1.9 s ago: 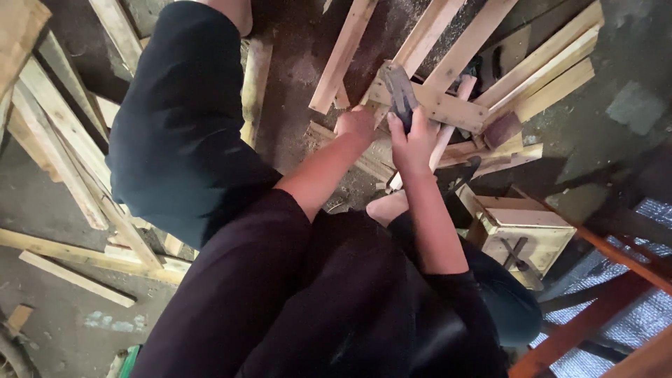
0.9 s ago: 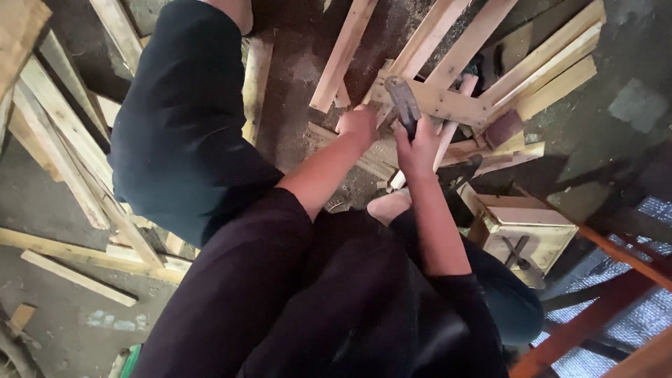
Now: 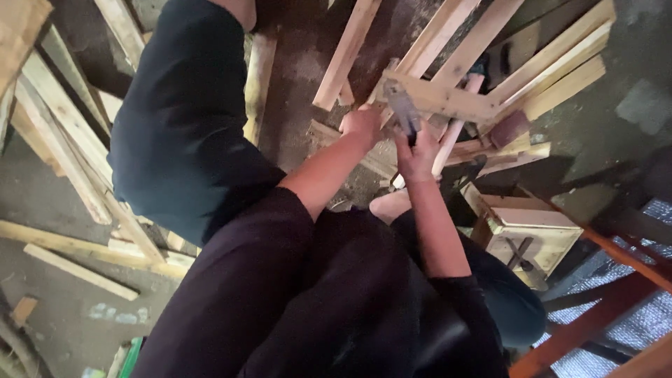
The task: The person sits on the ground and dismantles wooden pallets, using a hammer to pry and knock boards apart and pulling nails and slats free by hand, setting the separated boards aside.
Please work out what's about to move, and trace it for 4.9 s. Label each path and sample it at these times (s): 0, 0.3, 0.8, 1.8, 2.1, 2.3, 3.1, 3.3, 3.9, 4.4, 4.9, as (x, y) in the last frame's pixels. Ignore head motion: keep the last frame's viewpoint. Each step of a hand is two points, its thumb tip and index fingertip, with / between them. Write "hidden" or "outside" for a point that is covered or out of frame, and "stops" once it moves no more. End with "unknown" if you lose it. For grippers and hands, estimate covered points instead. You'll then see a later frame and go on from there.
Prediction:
claw hammer: (407, 121) (401, 120) (444, 93) (440, 112) (445, 111) (439, 112) (406, 111) (412, 112) (407, 118) (409, 118) (403, 113)
left hand: (389, 133)/(369, 116) (385, 137)/(370, 123) (375, 134)/(362, 119) (378, 133)/(363, 115) (398, 143)/(407, 115) (398, 143)/(406, 123) (392, 140)/(398, 124) (399, 140)/(403, 120) (393, 141)/(396, 131) (399, 142)/(394, 128) (393, 136)/(395, 123)
right hand: (396, 126)/(412, 117) (389, 127)/(402, 127) (420, 104)/(443, 92) (424, 117)/(449, 97) (434, 115)/(457, 99) (427, 114)/(445, 107) (391, 114)/(407, 123) (401, 117)/(414, 108) (394, 120)/(408, 112) (398, 121)/(412, 110) (384, 111)/(402, 114)

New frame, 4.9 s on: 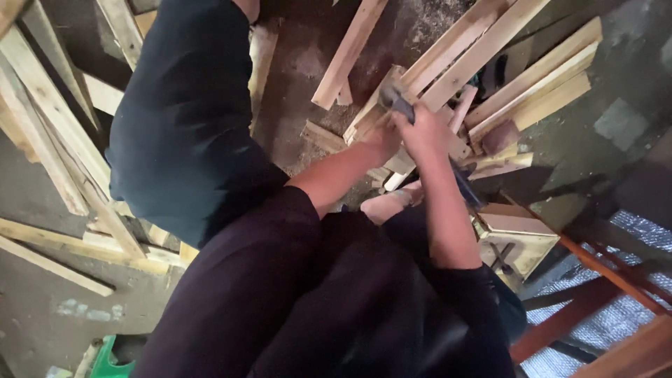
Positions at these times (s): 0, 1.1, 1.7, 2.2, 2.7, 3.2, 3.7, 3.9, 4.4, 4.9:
claw hammer: (412, 120) (423, 97) (446, 133) (436, 158) (399, 191) (405, 193) (447, 213) (518, 280) (587, 260) (568, 246)
pair of boards nailed crosswise: (422, 88) (429, 82) (422, 92) (417, 97) (424, 98) (420, 92) (503, 76) (515, 94) (493, 133) (483, 128)
left hand: (393, 141)/(396, 129) (406, 133)/(407, 116) (388, 101)/(376, 99) (381, 99)/(371, 97) (393, 85)/(382, 84) (391, 82)/(383, 76) (439, 55)/(432, 60) (438, 67)/(433, 75) (429, 102)/(422, 112) (418, 105)/(408, 114)
right hand: (393, 116)/(410, 120) (404, 106)/(422, 103) (433, 129)/(451, 131) (423, 156)/(428, 163) (384, 180)/(395, 182) (389, 183)/(400, 180) (431, 199)/(451, 200) (529, 240)/(517, 240) (575, 204)/(579, 223) (558, 199)/(565, 205)

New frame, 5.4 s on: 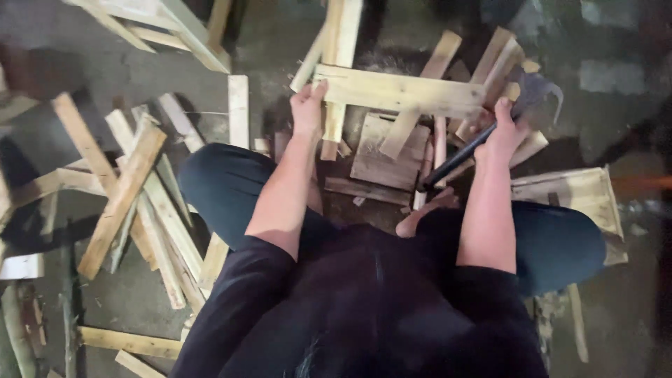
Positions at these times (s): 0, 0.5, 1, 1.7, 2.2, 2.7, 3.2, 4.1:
claw hammer: (494, 128) (468, 152) (465, 170) (455, 153) stops
pair of boards nailed crosswise: (368, 80) (356, 91) (333, 80) (352, 70) (354, 65) (347, 51) (353, 45) (378, 41)
left hand: (323, 81)/(325, 89) (321, 87)/(325, 96) (300, 90)/(301, 96) (319, 79)/(321, 87) (311, 59)/(339, 63) (315, 51)/(336, 51) (367, 61)/(351, 37) (324, 51)/(327, 48)
right hand: (508, 96)/(512, 104) (463, 147)/(473, 151) (465, 153)/(469, 153) (338, 118)/(338, 115) (347, 124)/(344, 120) (362, 120)/(361, 87) (370, 104)/(375, 84) (391, 101)/(389, 92)

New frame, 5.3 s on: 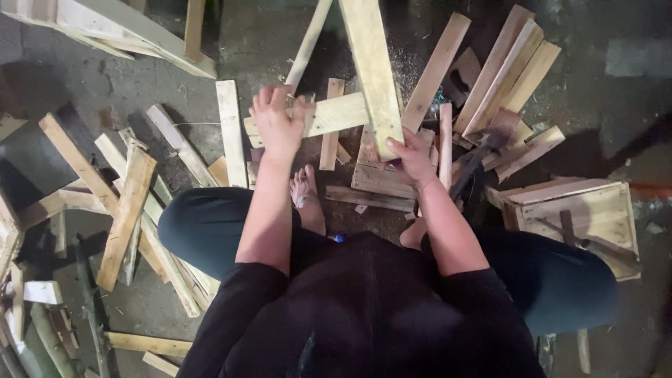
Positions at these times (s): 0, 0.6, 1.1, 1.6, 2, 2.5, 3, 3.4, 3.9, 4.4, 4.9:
pair of boards nailed crosswise: (362, 92) (324, 98) (339, 115) (352, 115) (311, 122) (293, 132) (317, 116) (342, 118) (324, 125) (326, 139) (326, 129)
pale narrow wooden stick: (445, 145) (445, 145) (445, 145) (445, 145) (445, 145) (445, 145) (445, 145) (445, 145) (439, 146) (442, 144) (467, 123)
left hand: (302, 98)/(293, 94) (305, 98)/(302, 91) (303, 101)/(302, 89) (294, 102)/(301, 90) (281, 84)/(295, 63) (275, 91)/(279, 60) (285, 91)/(294, 84) (322, 116)/(322, 114) (308, 122)/(307, 124) (313, 141)/(311, 141) (316, 132)/(320, 143)
right hand: (385, 140)/(386, 128) (364, 157)/(367, 129) (373, 161)/(369, 159) (362, 166)/(356, 150) (360, 157)/(358, 142) (350, 163)/(360, 137) (356, 162)/(357, 152) (395, 155)/(397, 140) (432, 182)/(452, 168) (440, 179)/(449, 174) (465, 151)/(485, 141)

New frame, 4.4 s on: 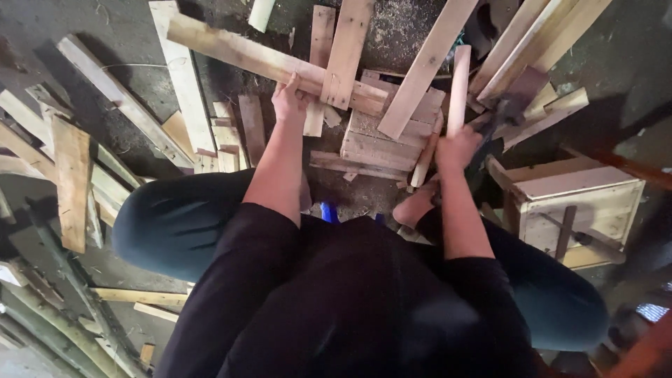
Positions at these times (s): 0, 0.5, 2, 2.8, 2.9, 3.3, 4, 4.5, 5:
claw hammer: (487, 136) (487, 136) (391, 130) (386, 129) (383, 127) (387, 120) (380, 123) (407, 121) (381, 108)
pale narrow wooden stick: (458, 92) (498, 71) (468, 60) stops
left hand: (293, 75)/(289, 73) (297, 74)/(302, 89) (308, 97)/(315, 66) (325, 93)/(326, 67) (324, 92)/(325, 67) (326, 92)/(327, 65) (325, 93)/(324, 67) (318, 94)/(320, 60) (312, 92)/(322, 67)
right hand: (447, 137)/(459, 133) (487, 111)/(515, 100) (386, 155)/(393, 157) (386, 148)/(388, 155) (383, 150)/(386, 151) (386, 142)/(392, 147) (381, 146)/(387, 152) (398, 143)/(403, 143) (379, 129)/(387, 128)

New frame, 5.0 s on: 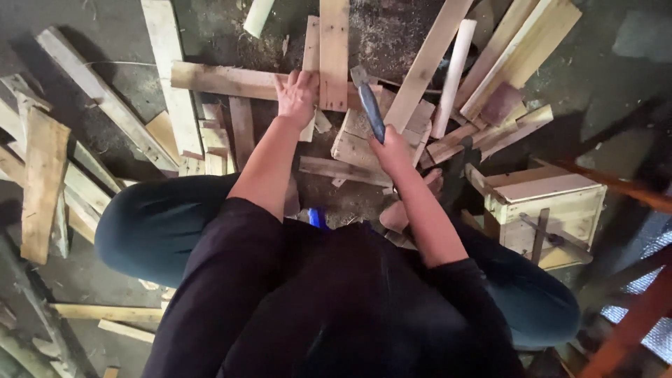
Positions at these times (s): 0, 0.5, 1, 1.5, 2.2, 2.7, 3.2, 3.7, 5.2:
claw hammer: (376, 121) (378, 122) (378, 122) (451, 131) stops
pair of boards nailed crosswise: (304, 78) (303, 81) (302, 78) (309, 80) (298, 67) (309, 66) (327, 61) (354, 65) (376, 80)
long flat wooden plank: (430, 57) (430, 57) (430, 57) (430, 57) (430, 57) (430, 57) (422, 74) (413, 89) (424, 73)
left hand: (306, 100)/(316, 75) (311, 99)/(316, 74) (308, 100)/(314, 74) (314, 101)/(319, 107) (302, 86)/(299, 78) (302, 82)/(303, 78) (310, 57)/(316, 47) (326, 67)/(329, 51) (337, 73)/(332, 51)
right hand: (373, 142)/(381, 140) (373, 139)/(378, 140) (369, 138)/(376, 136) (440, 145)/(445, 155) (442, 154)/(465, 150) (396, 132)/(412, 131) (385, 114)/(420, 101) (392, 153)/(410, 117) (501, 95)/(509, 84)

